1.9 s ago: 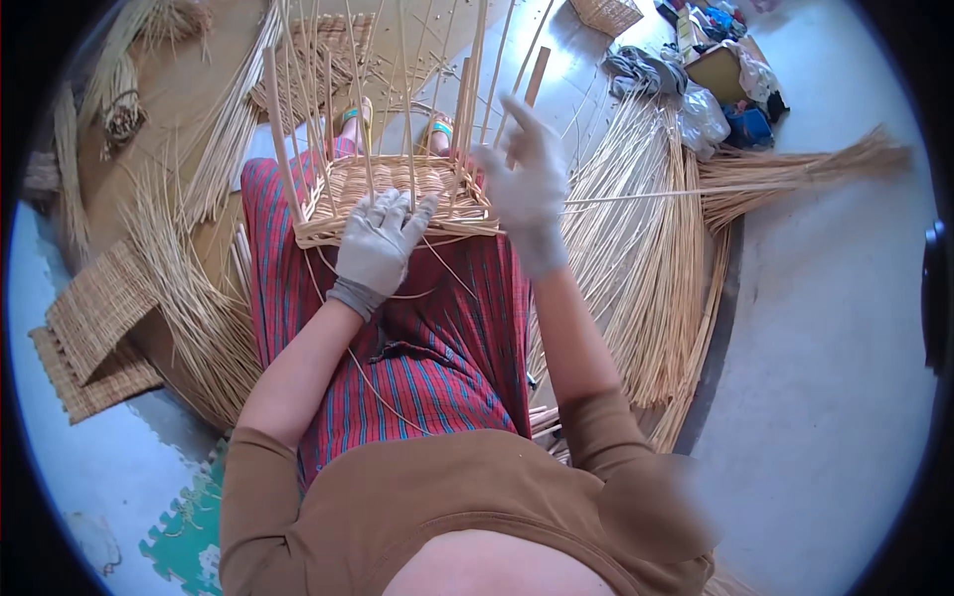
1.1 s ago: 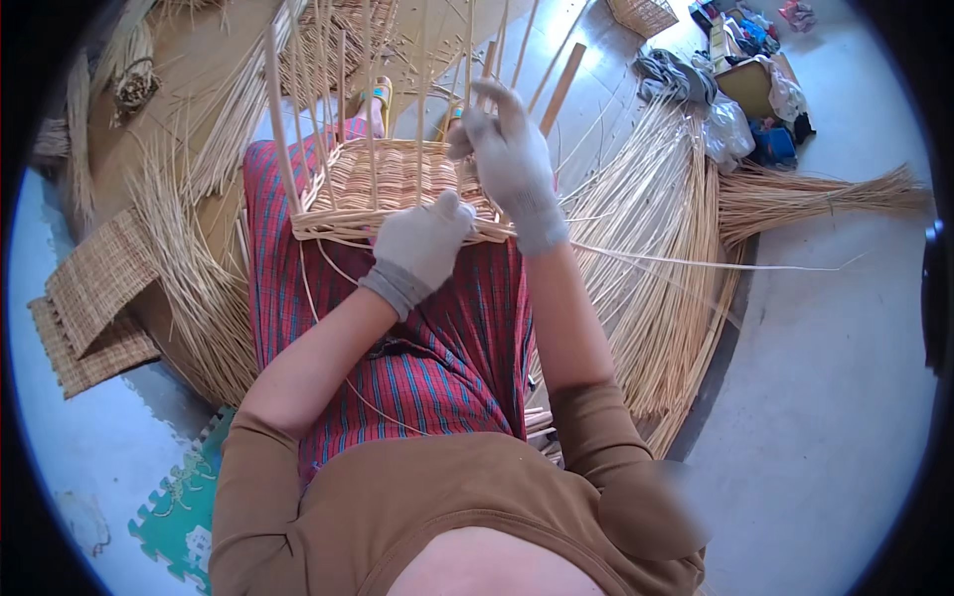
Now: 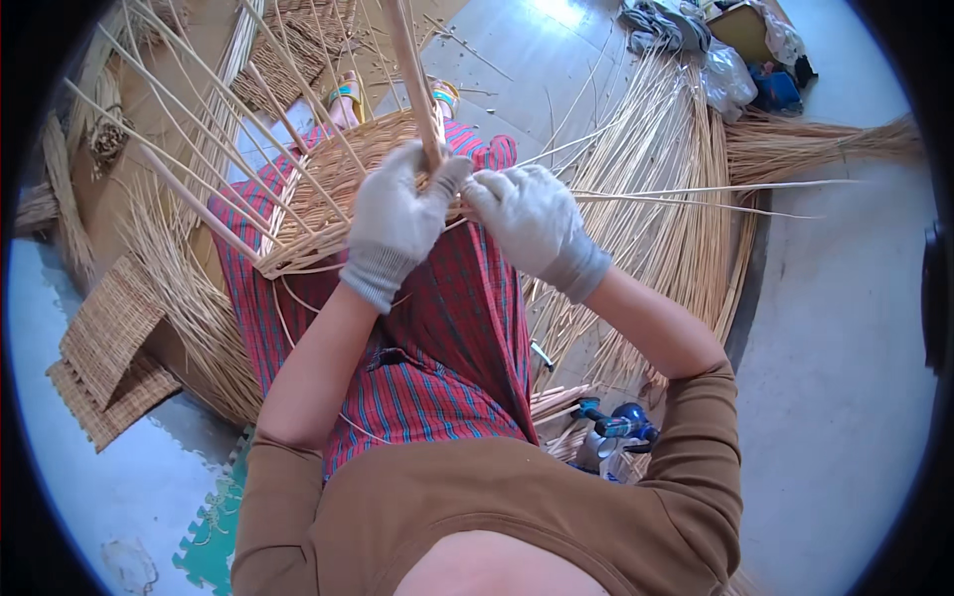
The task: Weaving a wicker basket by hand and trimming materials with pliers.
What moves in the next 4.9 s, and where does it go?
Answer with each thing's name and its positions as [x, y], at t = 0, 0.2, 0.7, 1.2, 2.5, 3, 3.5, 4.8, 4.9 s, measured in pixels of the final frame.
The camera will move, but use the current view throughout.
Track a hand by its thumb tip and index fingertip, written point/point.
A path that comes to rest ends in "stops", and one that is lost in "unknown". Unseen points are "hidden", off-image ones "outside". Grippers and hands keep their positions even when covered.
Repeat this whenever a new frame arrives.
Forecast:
wicker basket with upright stakes: [343, 182] [348, 175] [354, 170] [334, 178] [383, 194] [374, 197] [380, 196] stops
left hand: [449, 163]/[433, 159] [448, 164]/[437, 180] [444, 217]/[446, 188] [429, 210]/[417, 198] [308, 248]/[295, 233] [316, 252]/[302, 235] [316, 248]/[301, 235] stops
right hand: [478, 216]/[468, 186] [475, 209]/[468, 191] [491, 182]/[468, 117] [432, 174]/[408, 90] [378, 276]/[366, 237] [381, 231]/[378, 229] [377, 198]/[396, 179] [354, 251]/[358, 226] [377, 251]/[379, 230]

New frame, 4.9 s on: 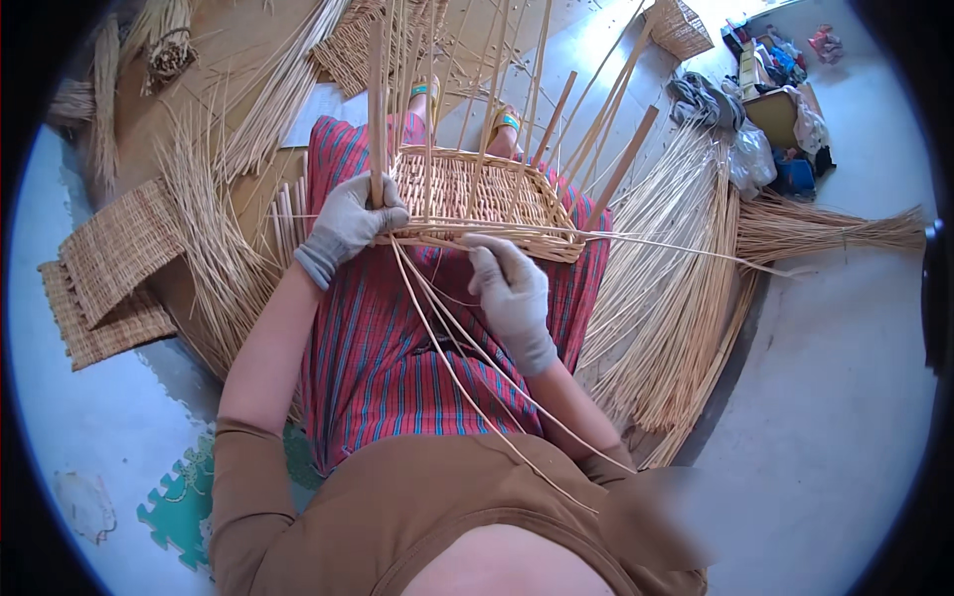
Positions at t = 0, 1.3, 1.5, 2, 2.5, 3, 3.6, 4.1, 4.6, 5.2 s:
wicker basket with upright stakes: [474, 198] [470, 197] [476, 199] [468, 198] [471, 200] [476, 189] [462, 181] [427, 185] [454, 197] [478, 200]
red and black cutting pliers: hidden hidden hidden hidden hidden hidden hidden [540, 372] [562, 353] [594, 325]
bunch of wicker strand ends: hidden hidden hidden hidden hidden hidden hidden hidden [555, 275] [587, 247]
left hand: [407, 216]/[390, 205] [418, 202]/[378, 212] [417, 203]/[383, 208] [414, 227]/[382, 207] [411, 212]/[375, 176] [457, 225]/[469, 174] [431, 203]/[459, 173] [372, 187]/[367, 155] [361, 190]/[365, 174] [573, 253]/[594, 232]
right hand: [470, 238]/[472, 220] [521, 217]/[529, 184] [481, 225]/[482, 182] [529, 214]/[543, 190] [580, 232]/[581, 208] [472, 228]/[513, 178] [479, 209]/[496, 201] [561, 355]/[568, 354] [512, 386]/[539, 370] [571, 337]/[596, 322]

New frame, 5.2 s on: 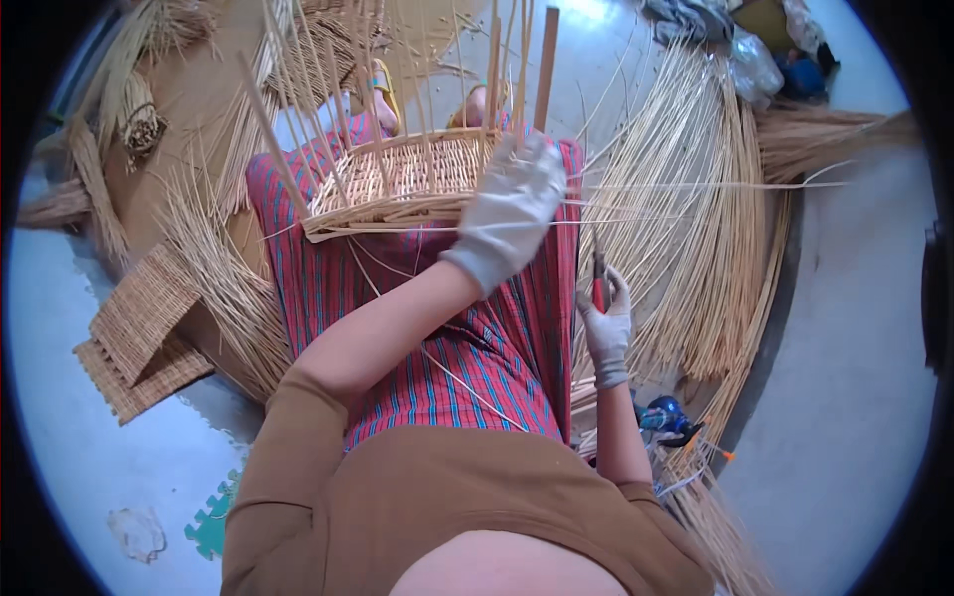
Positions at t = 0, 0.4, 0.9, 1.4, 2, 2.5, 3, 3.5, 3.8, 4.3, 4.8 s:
wicker basket with upright stakes: [410, 179] [410, 179] [410, 179] [410, 179] [410, 179] [410, 179] [410, 179] [410, 179] [410, 179] [410, 179] [441, 229]
red and black cutting pliers: [599, 279] [523, 245] [508, 226] [474, 222] [454, 235] [442, 237] [442, 249] [384, 239] [412, 264] [588, 248] [632, 194]
bunch of wicker strand ends: [596, 194] [578, 332] [589, 342] [597, 337] [606, 345] [619, 284] [606, 336] [579, 321] [282, 275] hidden hidden
left hand: [535, 205]/[555, 176] [523, 333]/[537, 318] [527, 336]/[541, 318] [537, 335]/[553, 312] [549, 327]/[559, 303] [531, 275]/[552, 242] [541, 326]/[542, 316] [470, 349]/[451, 329] [183, 255]/[196, 236] [429, 256]/[423, 215] [408, 339]/[409, 287]
right hand: [579, 296]/[606, 274] [541, 283]/[564, 229] [517, 263]/[535, 212] [500, 227]/[516, 223] [475, 262]/[488, 224] [456, 284]/[473, 236] [472, 282]/[473, 238] [419, 268]/[406, 215] [450, 288]/[434, 235] [563, 256]/[557, 237] [608, 201]/[604, 184]

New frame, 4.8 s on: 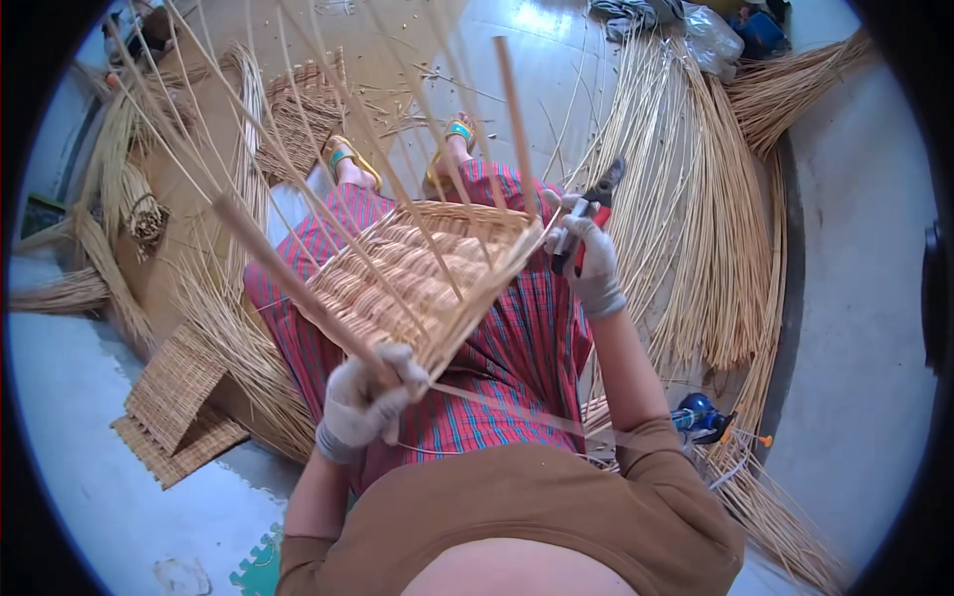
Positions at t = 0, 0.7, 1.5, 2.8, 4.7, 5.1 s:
wicker basket with upright stakes: [417, 283] [386, 236] [386, 236] [386, 236] [410, 287] [403, 233]
red and black cutting pliers: [593, 209] [535, 333] [459, 295] [490, 309] [567, 188] [580, 197]
wicker strand offcuts: hidden [491, 286] [434, 404] [339, 331] [274, 385] [325, 327]
left hand: [403, 386]/[397, 340] [427, 300]/[440, 261] [428, 408]/[418, 394] [337, 290]/[341, 276] [379, 367]/[345, 288] [276, 269]/[301, 248]
right hand: [576, 221]/[570, 204] [530, 329]/[518, 306] [476, 313]/[469, 265] [487, 330]/[492, 309] [543, 204]/[538, 199] [544, 215]/[542, 196]

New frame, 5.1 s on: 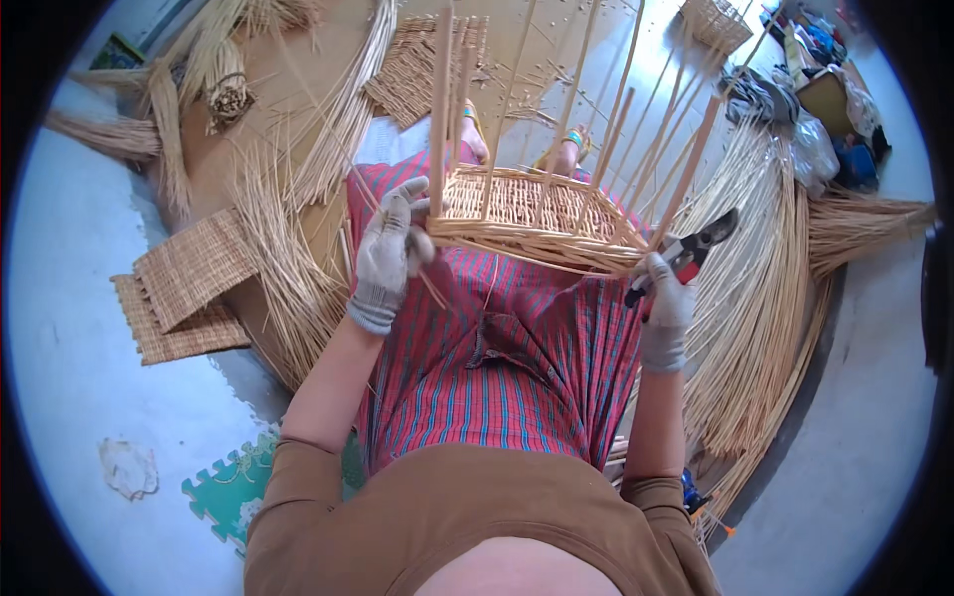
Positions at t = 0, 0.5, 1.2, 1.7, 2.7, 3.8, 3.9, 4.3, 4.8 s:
wicker basket with upright stakes: [534, 216] [514, 219] [514, 219] [514, 219] [514, 219] [514, 219] [509, 219] [511, 257] [579, 140]
red and black cutting pliers: [690, 253] [640, 278] [579, 277] [569, 263] [485, 274] [636, 304] [639, 304] [664, 262] [726, 249]
wicker strand offcuts: [417, 271] [544, 305] [541, 373] [520, 389] [480, 403] hidden hidden hidden hidden
left hand: [397, 193]/[423, 185] [528, 295]/[552, 260] [525, 358]/[529, 353] [516, 379]/[520, 370] [463, 381]/[484, 367] [575, 319]/[584, 270] [621, 271]/[606, 215] [489, 337]/[498, 291] [447, 181]/[449, 146]
right hand: [655, 256]/[658, 239] [616, 305]/[620, 290] [596, 300]/[604, 249] [582, 284]/[592, 234] [477, 309]/[510, 269] [621, 303]/[626, 296] [619, 308]/[625, 296] [652, 263]/[638, 255] [703, 246]/[700, 212]

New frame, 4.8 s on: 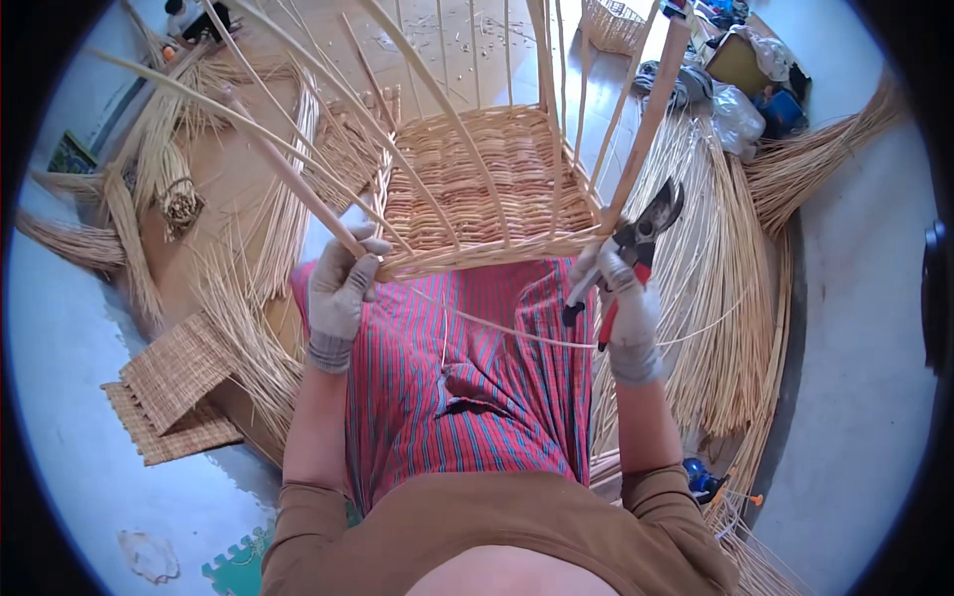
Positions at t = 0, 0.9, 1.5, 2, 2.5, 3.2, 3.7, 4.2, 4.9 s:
wicker basket with upright stakes: [480, 191] [456, 272] [456, 272] [456, 272] [439, 266] [359, 307] [407, 310] [433, 311] [456, 305]
red and black cutting pliers: [635, 247] [451, 337] [431, 339] [596, 319] [549, 414] hidden hidden hidden hidden
single wicker strand offcut: [574, 343] [444, 404] [429, 395] [226, 408] hidden hidden hidden hidden hidden
small metal awl: hidden hidden hidden hidden hidden [586, 396] [590, 379] [582, 376] hidden
left hand: [370, 259]/[366, 228] [425, 389]/[436, 378] [421, 391]/[438, 372] [249, 407]/[229, 408] [516, 318]/[501, 268] [271, 339]/[263, 315] [335, 329]/[324, 312] [349, 334]/[336, 318] [363, 336]/[350, 317]
right hand: [609, 252]/[604, 221] [460, 358]/[474, 323] [435, 356]/[451, 328] [578, 330]/[580, 331] [531, 422]/[533, 427] [577, 400]/[575, 407] [581, 380]/[578, 387] [571, 381]/[573, 388] [575, 385]/[576, 389]

